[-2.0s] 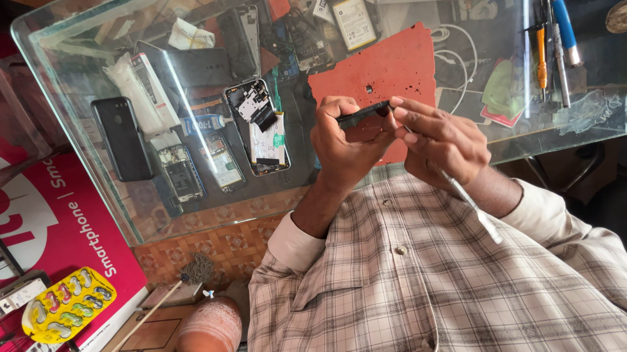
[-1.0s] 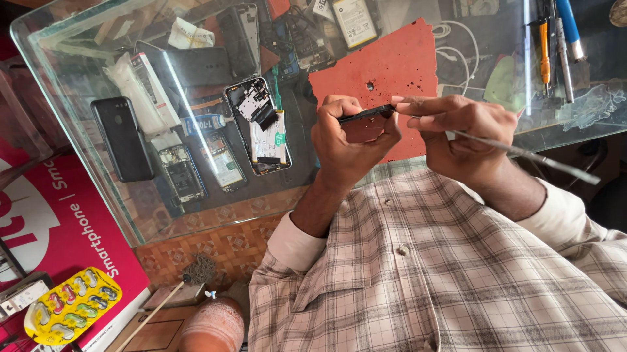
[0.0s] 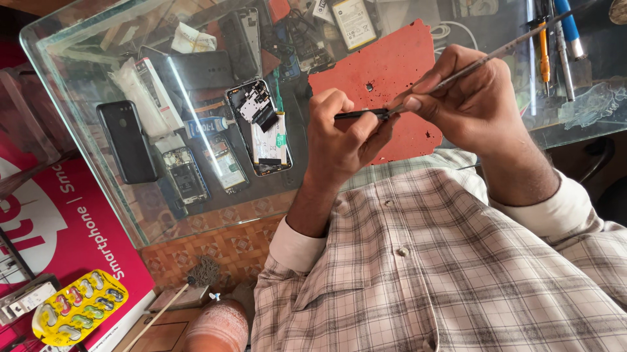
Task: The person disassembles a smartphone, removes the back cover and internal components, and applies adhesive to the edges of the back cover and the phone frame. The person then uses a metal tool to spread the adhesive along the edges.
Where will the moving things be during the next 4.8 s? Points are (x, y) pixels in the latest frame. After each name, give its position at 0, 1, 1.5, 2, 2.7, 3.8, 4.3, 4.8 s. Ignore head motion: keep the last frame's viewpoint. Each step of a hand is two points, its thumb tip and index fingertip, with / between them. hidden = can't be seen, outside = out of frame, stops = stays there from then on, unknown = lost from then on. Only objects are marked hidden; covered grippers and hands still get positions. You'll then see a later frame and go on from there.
smartphone frame: (362, 115) (364, 107) (365, 111) (344, 112) (341, 111) (350, 111) stops
phone screen panel with orange flex cable: (362, 113) (366, 104) (367, 107) (344, 109) (341, 109) (350, 107) stops
metal pry tool: (480, 62) (440, 171) (482, 71) (435, 141) (415, 158) (415, 174) (439, 113) (427, 163)
left hand: (397, 117)/(374, 113) (393, 108)/(359, 100) (389, 107)/(363, 100) (362, 104)/(331, 99) (372, 102)/(335, 97) (385, 114)/(340, 103) (372, 101)/(344, 102) (383, 103)/(345, 99)
right hand: (411, 101)/(426, 96) (392, 119)/(405, 130) (403, 100)/(423, 93) (382, 113)/(402, 120) (378, 112)/(397, 130) (376, 117)/(409, 138) (389, 107)/(407, 107) (381, 110)/(398, 126)

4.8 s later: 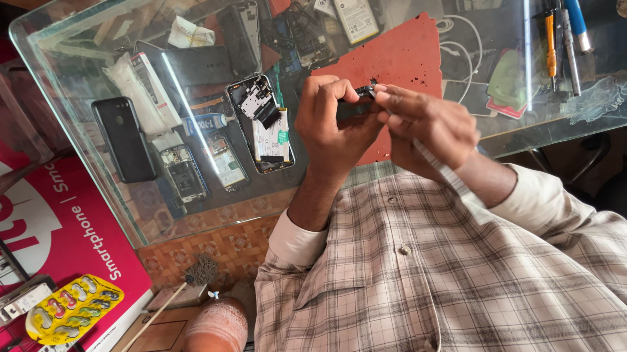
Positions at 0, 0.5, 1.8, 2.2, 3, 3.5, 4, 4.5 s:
smartphone frame: (355, 105) (358, 106) (359, 107) (357, 108) (348, 120) (348, 119) (348, 118) (352, 125)
phone screen panel with orange flex cable: (357, 101) (360, 103) (361, 103) (359, 105) (348, 117) (350, 117) (350, 112) (354, 122)
metal pry tool: (433, 160) (448, 148) (447, 156) (433, 167) (455, 98) (440, 109) (435, 125) (442, 141)
left hand: (387, 99)/(349, 95) (384, 100)/(351, 98) (389, 104)/(350, 102) (392, 106)/(350, 101) (362, 102)/(338, 99) (340, 96)/(322, 99) (329, 99)/(316, 100) (336, 113)/(320, 111)
right hand: (386, 106)/(403, 122) (393, 103)/(426, 123) (390, 114)/(408, 126) (385, 115)/(412, 133) (381, 111)/(400, 106) (374, 119)/(389, 117) (380, 134)/(391, 133) (391, 148)/(396, 146)

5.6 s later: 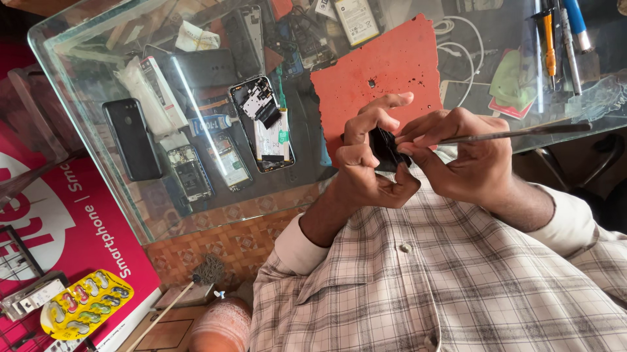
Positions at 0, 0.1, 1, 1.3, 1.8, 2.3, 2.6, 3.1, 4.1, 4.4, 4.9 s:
smartphone frame: (386, 152) (385, 152) (395, 139) (392, 140) (390, 138) (392, 137) (392, 136) (387, 140) (380, 142) stops
phone screen panel with orange flex cable: (389, 148) (388, 148) (398, 136) (395, 135) (393, 133) (395, 132) (394, 132) (391, 135) (386, 139) stops
metal pry tool: (495, 136) (496, 134) (488, 112) (446, 113) (416, 108) (421, 104) (419, 103) (437, 50) (501, 121) (478, 148) (449, 102)
left hand: (408, 157)/(370, 154) (405, 157)/(368, 155) (430, 148)/(385, 120) (438, 152)/(386, 131) (441, 154)/(391, 140) (440, 152)/(391, 135) (438, 143)/(391, 135) (418, 146)/(373, 137) (399, 155)/(380, 154) (397, 150)/(380, 152) (398, 156)/(373, 156)
right hand: (405, 148)/(424, 141) (404, 148)/(423, 140) (474, 120)/(456, 117) (429, 142)/(444, 140) (421, 137)/(432, 132) (423, 132)/(434, 129) (425, 131)/(434, 126) (428, 64)/(438, 69) (440, 123)/(451, 115) (422, 128)/(429, 128) (419, 111)/(434, 109)

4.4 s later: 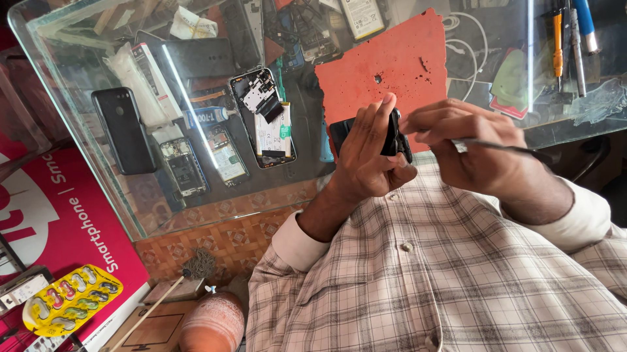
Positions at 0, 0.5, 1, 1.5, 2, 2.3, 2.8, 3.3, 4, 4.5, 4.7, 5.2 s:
smartphone frame: (384, 139) (384, 140) (384, 142) (387, 161) (358, 122) (352, 133) (344, 138) (343, 143) (338, 140) (341, 144) (347, 144) (355, 162)
phone screen panel with orange flex cable: (390, 136) (390, 137) (391, 139) (395, 159) (351, 101) (341, 121) (334, 126) (333, 133) (338, 125) (342, 121) (348, 117) (363, 121)
metal pry tool: (485, 145) (456, 97) (443, 87) (481, 71) (447, 98) (423, 108) (415, 121) (420, 137) (420, 162) (431, 167) (442, 116) (439, 116)
left hand: (400, 146)/(384, 148) (402, 152)/(376, 152) (397, 156)/(368, 157) (379, 172)/(363, 164) (357, 126)/(337, 106) (353, 114)/(325, 112) (332, 122)/(306, 124) (338, 127)/(318, 124) (331, 127)/(323, 119) (338, 139)/(336, 113) (340, 143)/(340, 109) (357, 183)/(360, 115)
right hand: (427, 123)/(436, 124) (424, 106)/(440, 104) (419, 100)/(430, 99) (442, 94)/(455, 87) (416, 93)/(434, 91) (387, 110)/(405, 106) (374, 123)/(392, 119) (383, 133)/(402, 133) (388, 145)/(404, 146) (393, 152)/(402, 152) (400, 131)/(411, 126) (412, 128)/(418, 122)

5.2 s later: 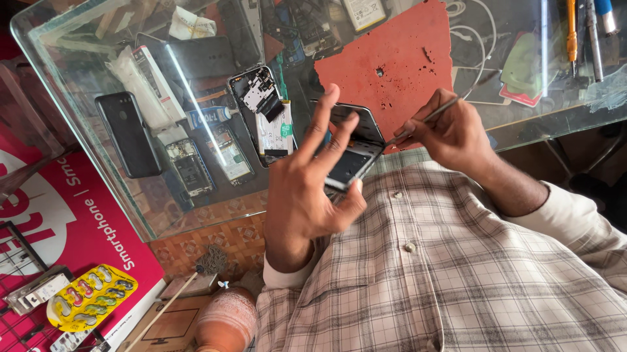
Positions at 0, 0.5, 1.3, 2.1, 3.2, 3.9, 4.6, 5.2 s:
smartphone frame: (349, 164) (362, 171) (369, 140) (359, 109) stops
phone screen panel with orange flex cable: (355, 123) (392, 97) (538, 4) outside stops
metal pry tool: (439, 110) hidden hidden outside outside stops
stained glue bottle with nozzle: hidden hidden hidden outside outside (427, 69) (409, 66) (435, 45)
left hand: (351, 185)/(352, 116) (367, 206)/(363, 119) (344, 187)/(341, 125) (323, 117)/(317, 105) (346, 73)/(341, 79) stops
right hand: (410, 125)/(417, 118) (383, 134)/(387, 127) (480, 64)/(477, 58) (538, 41)/(543, 28) outside (420, 86)/(428, 49) (403, 80)/(412, 48) (416, 63)/(447, 25)

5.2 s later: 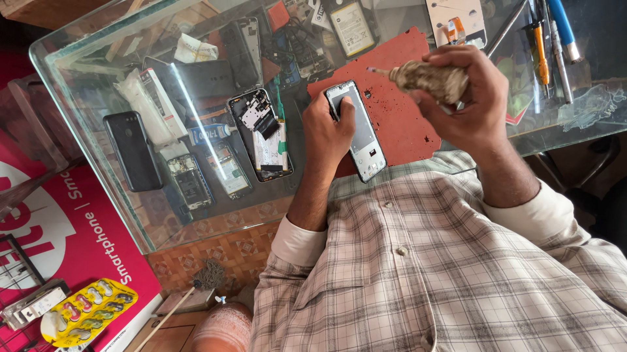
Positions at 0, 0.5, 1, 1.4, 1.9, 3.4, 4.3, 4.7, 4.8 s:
stained glue bottle with nozzle: (429, 80) (414, 76) (409, 75) (412, 73) (439, 80) (384, 48) (404, 60) (403, 68) (402, 69)
right hand: (412, 93)/(440, 61) (402, 87)/(432, 59) (397, 85)/(425, 57) (398, 82)/(427, 58) (427, 73)/(455, 52) (396, 6)/(388, 25) (409, 25)/(401, 42) (407, 34)/(403, 45) (406, 36)/(402, 48)

